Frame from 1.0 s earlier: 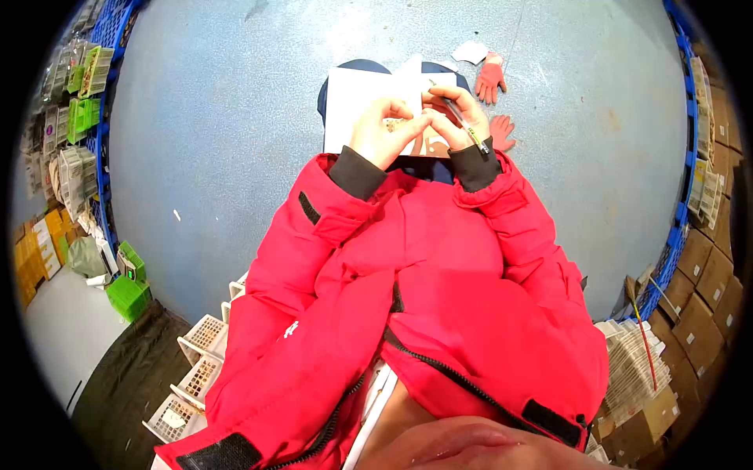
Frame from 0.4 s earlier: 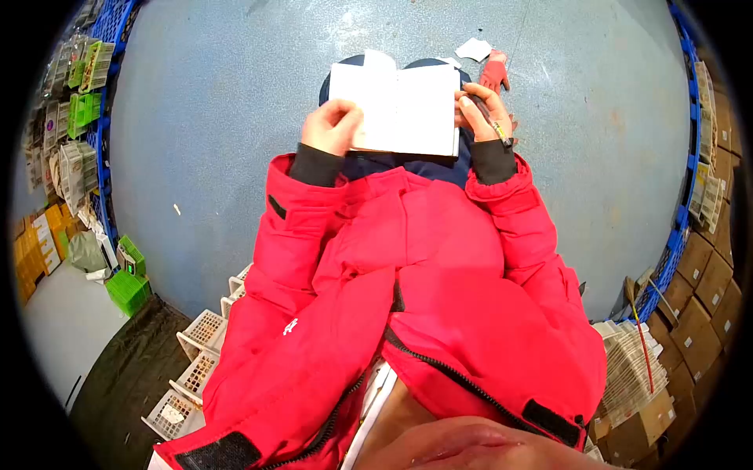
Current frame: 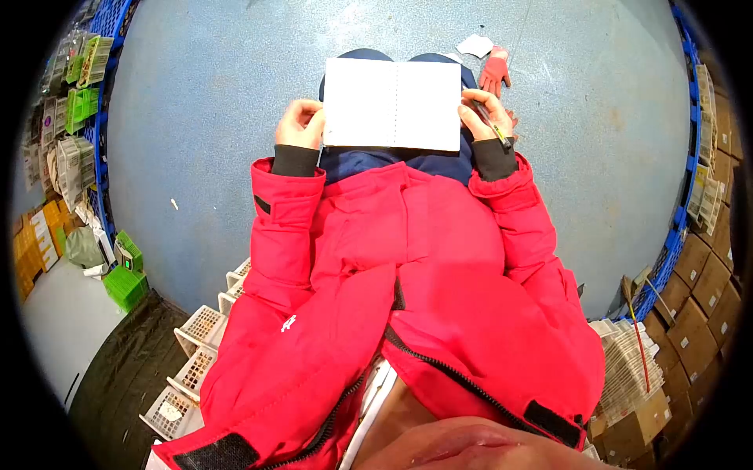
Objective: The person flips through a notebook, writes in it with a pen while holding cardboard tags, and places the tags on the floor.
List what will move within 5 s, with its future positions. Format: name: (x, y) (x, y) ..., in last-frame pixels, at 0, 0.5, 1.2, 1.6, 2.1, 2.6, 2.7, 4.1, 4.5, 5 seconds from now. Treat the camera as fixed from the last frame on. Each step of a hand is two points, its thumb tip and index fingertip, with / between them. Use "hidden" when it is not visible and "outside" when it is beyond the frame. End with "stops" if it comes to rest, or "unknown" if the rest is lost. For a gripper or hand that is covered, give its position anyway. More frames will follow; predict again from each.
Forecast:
white spiral notebook: (393, 105) (387, 103) (390, 105) (389, 104) (389, 103) (390, 101) (390, 102) (387, 105) (389, 105) (380, 113)
pen: (489, 122) (456, 117) (484, 122) (465, 115) (471, 114) (460, 115) (461, 114) (475, 118) (476, 120) (526, 115)
left hand: (321, 109)/(319, 106) (412, 114)/(408, 115) (319, 108)/(311, 103) (419, 114)/(409, 109) (410, 113)/(406, 114) (412, 112)/(410, 112) (410, 112)/(408, 113) (324, 112)/(327, 118) (324, 114)/(327, 119) (311, 122)/(305, 111)
right hand: (462, 107)/(465, 94) (436, 108)/(429, 91) (457, 107)/(461, 92) (436, 107)/(437, 90) (445, 101)/(443, 87) (430, 110)/(432, 89) (432, 108)/(433, 88) (459, 96)/(445, 98) (459, 97)/(445, 100) (517, 89)/(499, 80)

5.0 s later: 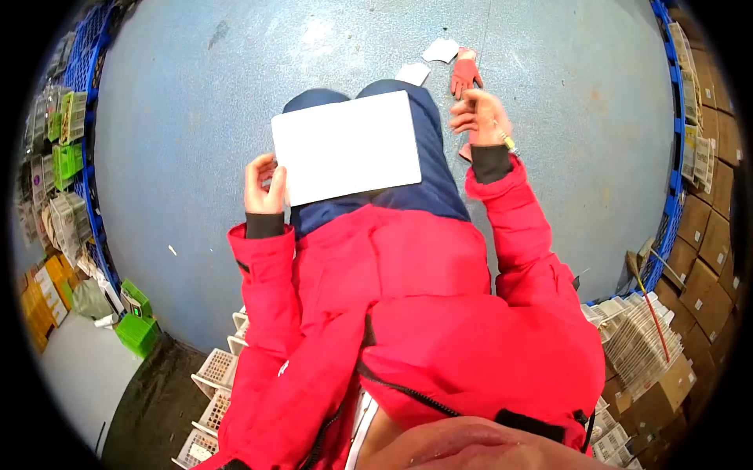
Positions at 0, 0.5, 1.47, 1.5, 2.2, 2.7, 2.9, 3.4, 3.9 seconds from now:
white spiral notebook: (347, 148) (315, 177) (309, 184) (309, 183) (308, 185) (319, 169) (314, 175) (314, 172) (323, 156)
pen: (494, 128) (433, 89) hidden hidden hidden hidden hidden (446, 57) (431, 97)
cardboard tag: (412, 75) (412, 75) (398, 63) stops
cardboard tag: (441, 51) (441, 51) (441, 51) (441, 51) (441, 51) (441, 51) (441, 51) (438, 49) (407, 57)
left hand: (281, 170)/(274, 159) (263, 207)/(260, 198) (258, 211)/(255, 203) (259, 208)/(255, 200) (259, 211)/(253, 198) (265, 195)/(261, 185) (263, 203)/(262, 189) (265, 189)/(258, 188) (271, 183)/(266, 175)
right hand: (481, 103)/(461, 95) (424, 88)/(434, 84) (409, 68)/(415, 66) (411, 66)/(417, 64) (444, 68)/(445, 61) (443, 63)/(449, 60) (444, 61)/(455, 59) (443, 57)/(444, 60) (422, 100)/(423, 95)

